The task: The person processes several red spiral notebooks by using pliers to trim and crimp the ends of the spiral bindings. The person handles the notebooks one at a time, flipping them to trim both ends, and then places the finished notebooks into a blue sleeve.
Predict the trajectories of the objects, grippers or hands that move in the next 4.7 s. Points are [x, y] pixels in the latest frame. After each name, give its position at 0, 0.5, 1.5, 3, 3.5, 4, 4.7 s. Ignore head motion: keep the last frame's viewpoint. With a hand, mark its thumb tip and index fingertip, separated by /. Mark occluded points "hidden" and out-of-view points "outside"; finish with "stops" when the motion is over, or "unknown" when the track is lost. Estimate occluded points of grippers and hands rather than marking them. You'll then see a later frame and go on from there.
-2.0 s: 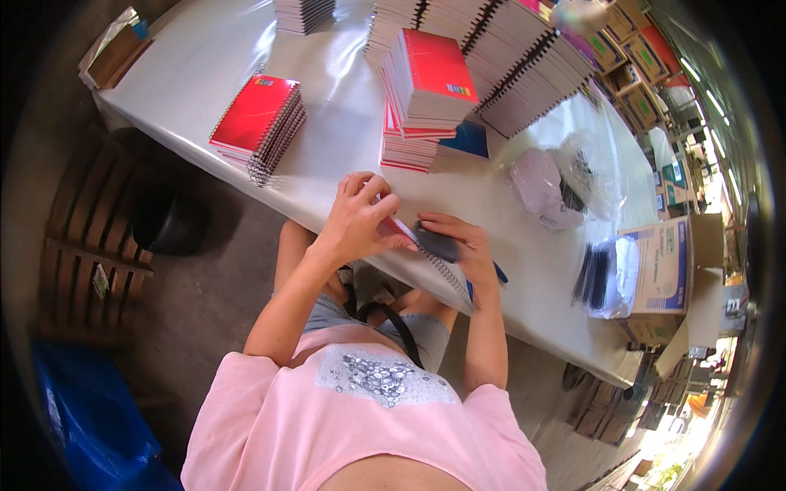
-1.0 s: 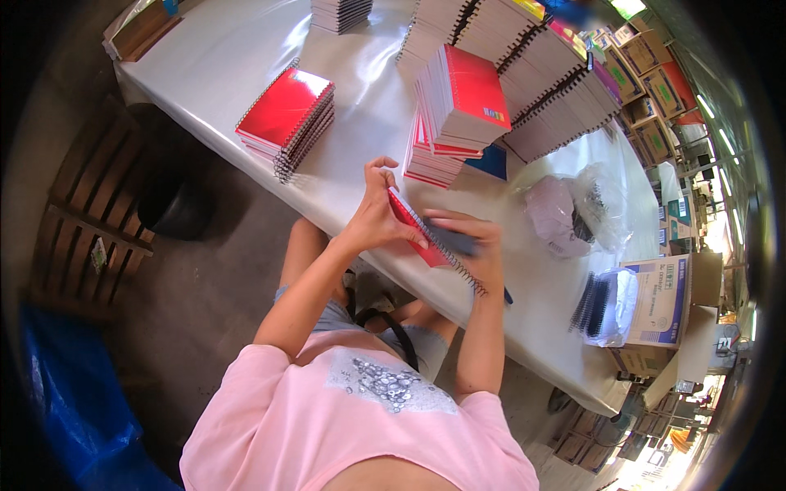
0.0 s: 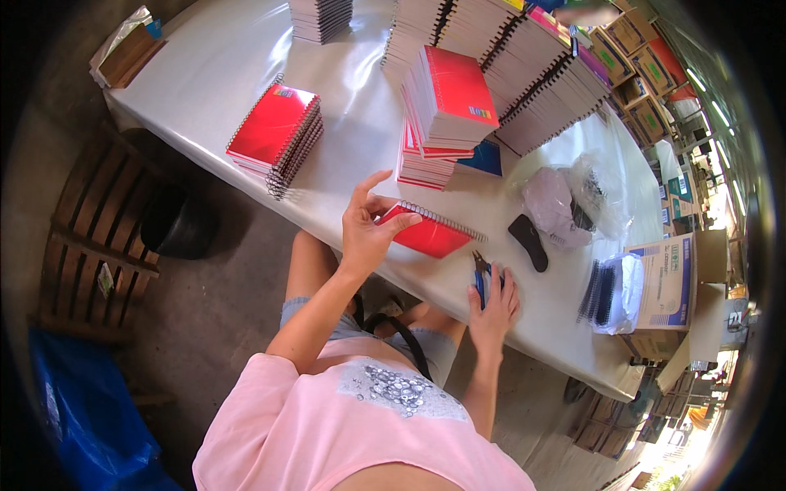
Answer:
blue-handled pliers: [485, 276] [454, 264] [502, 289] stops
red notebook: [427, 231] [424, 210] [367, 195] [272, 121] stops
red notebook: [461, 85] [461, 85] [461, 85] [453, 123] [393, 249] [397, 236] [398, 236]
black spiral coil: hidden hidden hidden hidden hidden [604, 272] [461, 265]
left hand: [418, 218]/[394, 178] [414, 227]/[383, 180] [295, 194]/[272, 168] [393, 147]/[386, 113] [384, 247]/[401, 243] [425, 252]/[409, 232] [428, 254]/[413, 238]
right hand: [485, 286]/[504, 263] [434, 277]/[449, 245] [408, 209]/[414, 184] [470, 159]/[488, 150] [584, 279]/[598, 275] [604, 269]/[609, 263] [450, 259]/[449, 243]

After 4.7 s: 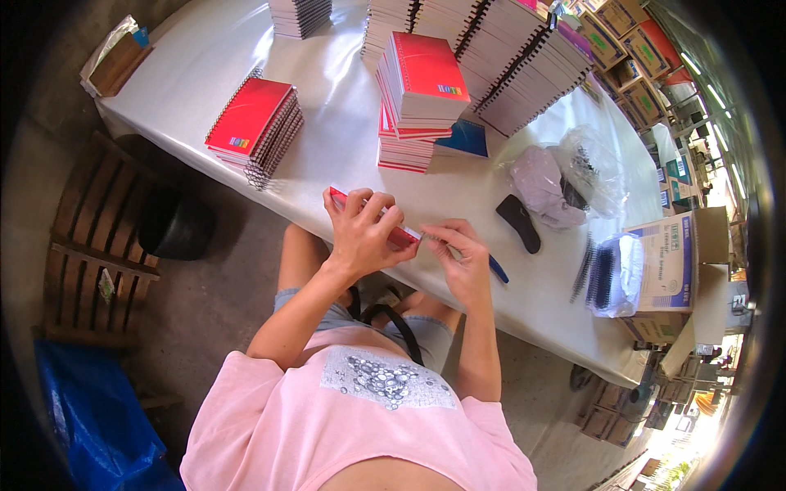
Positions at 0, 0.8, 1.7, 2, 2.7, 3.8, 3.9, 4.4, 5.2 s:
blue-handled pliers: [496, 268] [496, 268] [496, 268] [496, 268] [496, 268] [428, 248] [413, 239] [403, 243] [486, 257]
black rubber pad: [519, 222] [519, 222] [444, 239] [450, 254] [397, 225] [519, 221] stops
red notebook: [378, 221] [385, 221] [389, 231] [395, 227] [387, 221] [394, 195] [398, 187] [387, 183] [297, 91]
black spiral coil: [445, 248] [440, 254] [438, 263] [431, 254] [421, 244] [407, 191] [413, 186] [398, 177] [263, 94]
left hand: [411, 239]/[394, 223] [413, 245]/[392, 220] [415, 254]/[391, 222] [413, 243]/[387, 211] [406, 240]/[362, 184] [394, 206]/[344, 155] [386, 206]/[346, 158] [378, 200]/[323, 161] [215, 145]/[193, 133]
right hand: [433, 242]/[430, 226] [439, 234]/[436, 218] [458, 248]/[451, 237] [470, 250]/[474, 243] [427, 220]/[411, 201] [422, 267]/[435, 228] [402, 266]/[414, 227] [401, 265]/[395, 236] [326, 71]/[336, 52]

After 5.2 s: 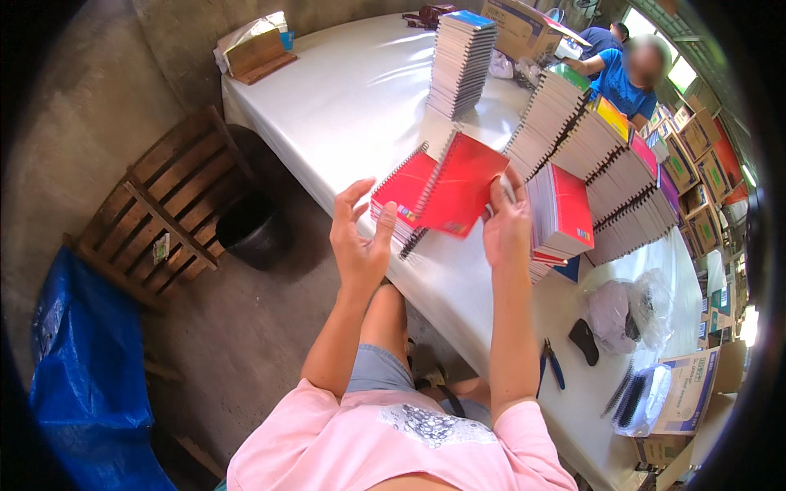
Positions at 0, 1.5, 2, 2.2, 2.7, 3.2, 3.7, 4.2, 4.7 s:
black rubber pad: [583, 341] [583, 341] [583, 341] [583, 341] [583, 341] [583, 341] [583, 341] [585, 329] [536, 345]
red notebook: [462, 184] [415, 188] stops
red notebook: [571, 206] [518, 271] [487, 316] [484, 316] [493, 320] [495, 320] [494, 317] [495, 325] [492, 328]
black spiral coil: [435, 176] [399, 172] stops
black spiral coil: hidden hidden hidden [630, 384] [576, 361] [531, 352] [537, 352] [531, 365] [519, 358]
left hand: [392, 209]/[373, 186] [528, 283]/[522, 255] [493, 329]/[491, 303] [501, 339]/[485, 307] [511, 338]/[499, 318] [514, 343]/[508, 309] [511, 341]/[507, 314] [507, 348]/[501, 317] [503, 349]/[500, 316]
right hand: [495, 181]/[503, 163] [521, 303]/[545, 292] [618, 382]/[629, 380] [627, 386]/[634, 379] [572, 364]/[577, 344] [528, 345]/[524, 334] [532, 348]/[533, 336] [578, 348]/[584, 331] [538, 348]/[535, 332]

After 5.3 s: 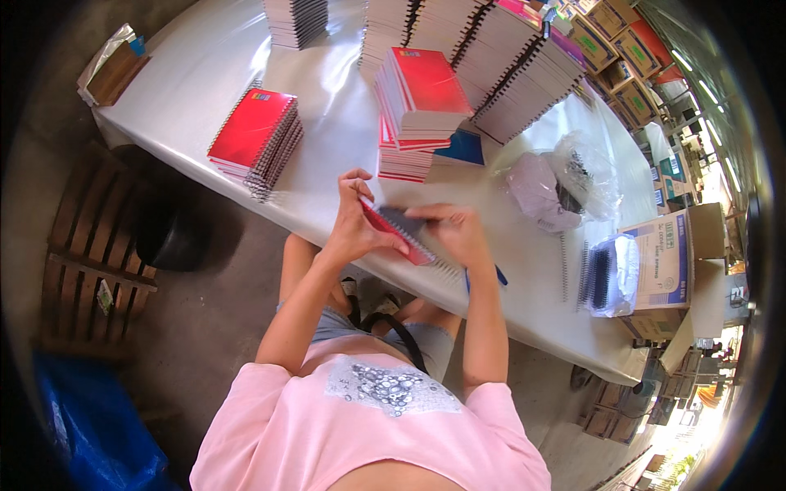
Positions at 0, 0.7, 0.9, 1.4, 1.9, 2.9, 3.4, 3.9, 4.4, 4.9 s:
blue-handled pliers: [496, 273] [496, 273] [464, 265] [421, 264] [402, 266] [503, 272] stops
black rubber pad: [403, 222] [513, 223] [517, 236] stops
red notebook: [395, 234] [403, 230] [409, 229] [404, 202] [398, 198] [260, 124] [252, 124] stops
red notebook: [431, 81] [431, 81] [431, 81] [431, 81] [431, 81] [431, 81] [431, 81] [387, 200] [405, 231] [404, 240]
black spiral coil: [420, 245] [411, 216] [418, 217] [421, 198] [413, 191] [240, 112] [231, 115] stops
black spiral coil: hidden hidden hidden hidden hidden hidden hidden hidden [573, 272] [468, 260]
left hand: [408, 248]/[368, 190] [386, 211]/[373, 192] [392, 214]/[380, 190] [400, 224]/[380, 183] [393, 218]/[359, 183] [224, 149]/[214, 132] [205, 151]/[188, 139] [433, 231]/[449, 210] [431, 246]/[419, 220] [432, 257]/[427, 233]
right hand: [440, 224]/[420, 205] [509, 252]/[521, 227] [466, 285]/[486, 258] [416, 281]/[438, 239] [422, 285]/[403, 255] [295, 109]/[306, 81] [465, 98]/[496, 85] [427, 233]/[436, 211] [561, 264]/[575, 249] [460, 256]/[458, 241]

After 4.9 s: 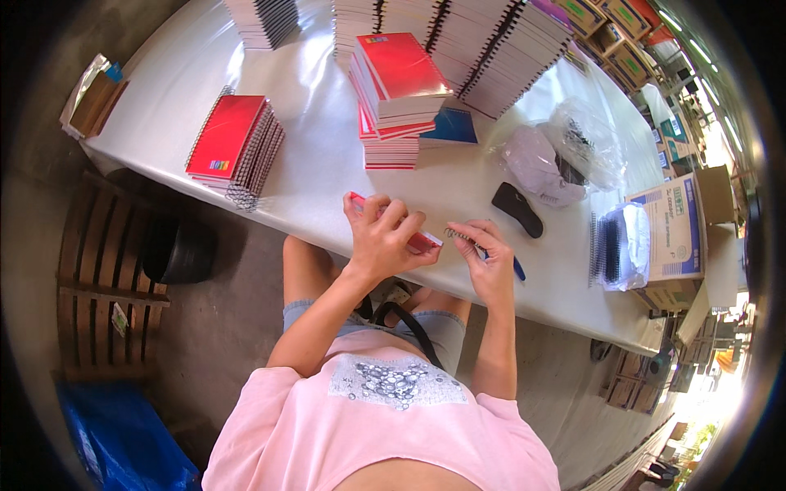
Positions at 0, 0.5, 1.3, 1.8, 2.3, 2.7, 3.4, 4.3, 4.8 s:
blue-handled pliers: [517, 268] [517, 268] [517, 268] [517, 268] [517, 268] [517, 268] [517, 268] [491, 245] [419, 246]
black rubber pad: [517, 209] [517, 209] [509, 202] [426, 237] [436, 250] [427, 261] [376, 227] [538, 225] [538, 225]
red notebook: [399, 228] [399, 228] [401, 232] [393, 227] [399, 232] [386, 223] [378, 213] [411, 198] [400, 191]
black spiral coil: [467, 243] [453, 254] [467, 267] [461, 273] [466, 280] [448, 274] [429, 253] [420, 192] [415, 189]
left hand: [430, 243]/[420, 219] [432, 247]/[416, 224] [425, 252]/[405, 225] [419, 253]/[401, 224] [417, 255]/[398, 229] [412, 249]/[388, 217] [411, 249]/[366, 186] [388, 209]/[358, 172] [393, 214]/[355, 169]
right hand: [458, 239]/[454, 224] [447, 256]/[439, 240] [511, 218]/[506, 202] [440, 250]/[422, 237] [454, 259]/[443, 237] [445, 251]/[426, 235] [410, 224]/[387, 215] [479, 255]/[495, 235] [412, 260]/[421, 226]

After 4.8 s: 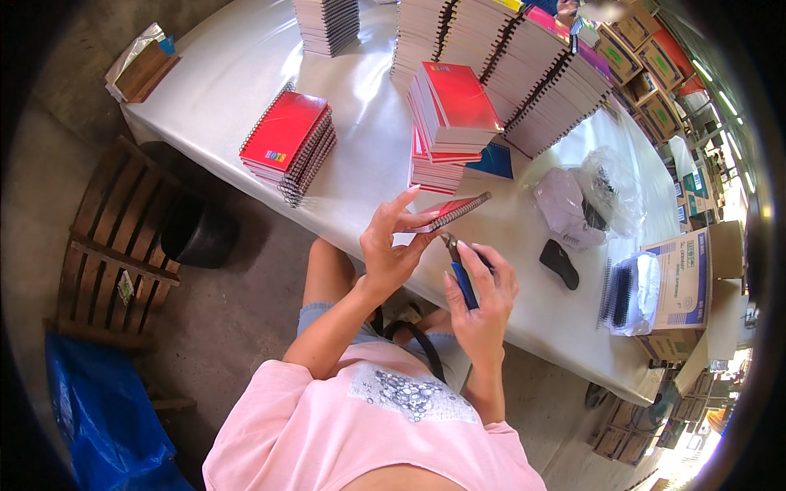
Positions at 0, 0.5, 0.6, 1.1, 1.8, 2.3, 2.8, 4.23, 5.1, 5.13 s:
blue-handled pliers: [462, 264] [447, 269] [473, 276] [497, 286] stops
red notebook: [445, 212] [442, 207] [433, 213] [382, 183] [268, 138] [278, 129] [286, 128] stops
red notebook: [461, 96] [461, 96] [461, 96] [461, 96] [461, 96] [461, 96] [513, 85] [442, 244] stops
black spiral coil: [461, 212] [455, 201] [438, 198] [363, 151] [242, 143] [259, 118] stops
left hand: [434, 233]/[410, 185] [427, 224]/[398, 191] [410, 208]/[369, 173] [311, 199]/[297, 178] [263, 161]/[240, 143] [279, 164]/[258, 137] [285, 179]/[231, 151] [465, 262]/[451, 245] stops
right hand: [448, 278]/[462, 247] [448, 285]/[449, 259] [463, 285]/[473, 259] [452, 198]/[447, 186] [263, 119]/[244, 129] [314, 86]/[321, 72] [518, 111]/[538, 110] [495, 273]/[494, 255] [482, 269]/[482, 251] [483, 269]/[485, 249]

